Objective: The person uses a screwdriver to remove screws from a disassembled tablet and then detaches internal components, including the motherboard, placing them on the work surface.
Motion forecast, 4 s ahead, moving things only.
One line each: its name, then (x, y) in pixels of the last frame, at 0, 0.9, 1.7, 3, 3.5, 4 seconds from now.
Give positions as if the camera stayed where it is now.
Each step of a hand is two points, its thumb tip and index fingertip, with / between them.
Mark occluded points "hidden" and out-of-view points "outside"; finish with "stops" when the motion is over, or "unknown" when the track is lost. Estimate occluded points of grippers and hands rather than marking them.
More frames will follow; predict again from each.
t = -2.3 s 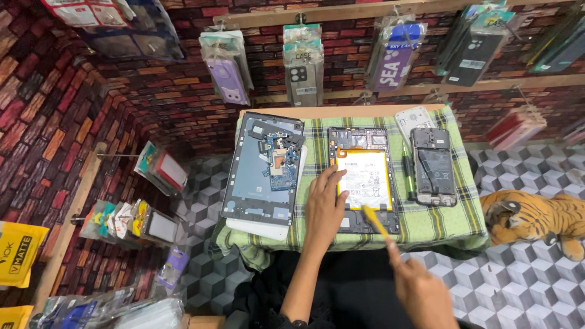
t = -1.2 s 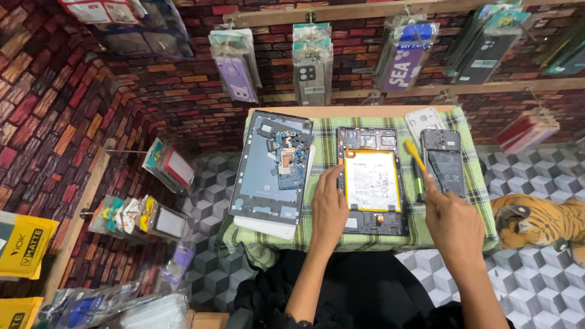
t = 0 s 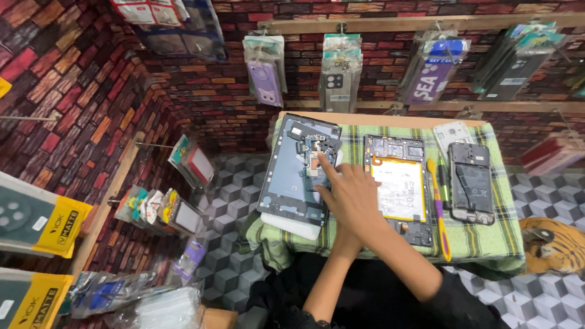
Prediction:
blue tablet motherboard: (318, 162) (313, 160) (401, 143) (390, 150) stops
left hand: (381, 203)/(376, 181) (379, 205)/(380, 185) (364, 205)/(376, 191) (361, 208)/(374, 196) stops
right hand: (319, 191)/(324, 154) (319, 176)/(327, 131) (410, 135)/(413, 124) (406, 145)/(409, 138) (404, 149)/(403, 139) (404, 154)/(392, 145)

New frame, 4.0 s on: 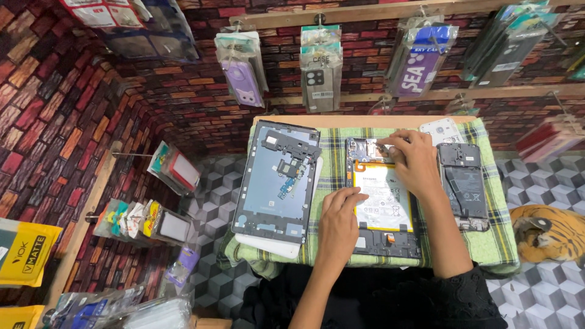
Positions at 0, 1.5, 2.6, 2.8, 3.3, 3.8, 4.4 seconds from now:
left hand: (351, 213)/(365, 198) (356, 208)/(368, 195) (360, 210)/(373, 194) (360, 211)/(374, 196) (359, 207)/(371, 194) (362, 206)/(374, 193) (366, 208)/(376, 194)
right hand: (394, 150)/(381, 141) (394, 156)/(380, 156) (397, 170)/(380, 159) (397, 165)/(384, 159) (397, 162)/(381, 156) (389, 167)/(368, 154) (387, 171)/(369, 156)

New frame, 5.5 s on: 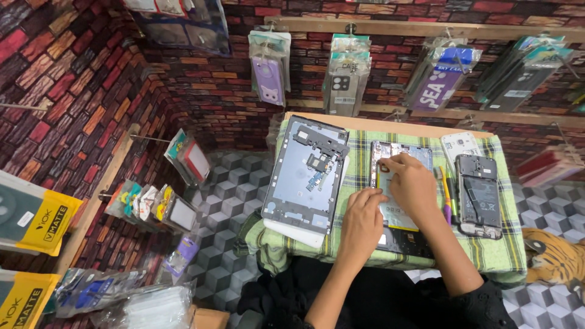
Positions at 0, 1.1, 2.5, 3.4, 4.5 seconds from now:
right hand: (399, 173)/(381, 160) (384, 192)/(381, 167) (399, 174)/(379, 158) stops

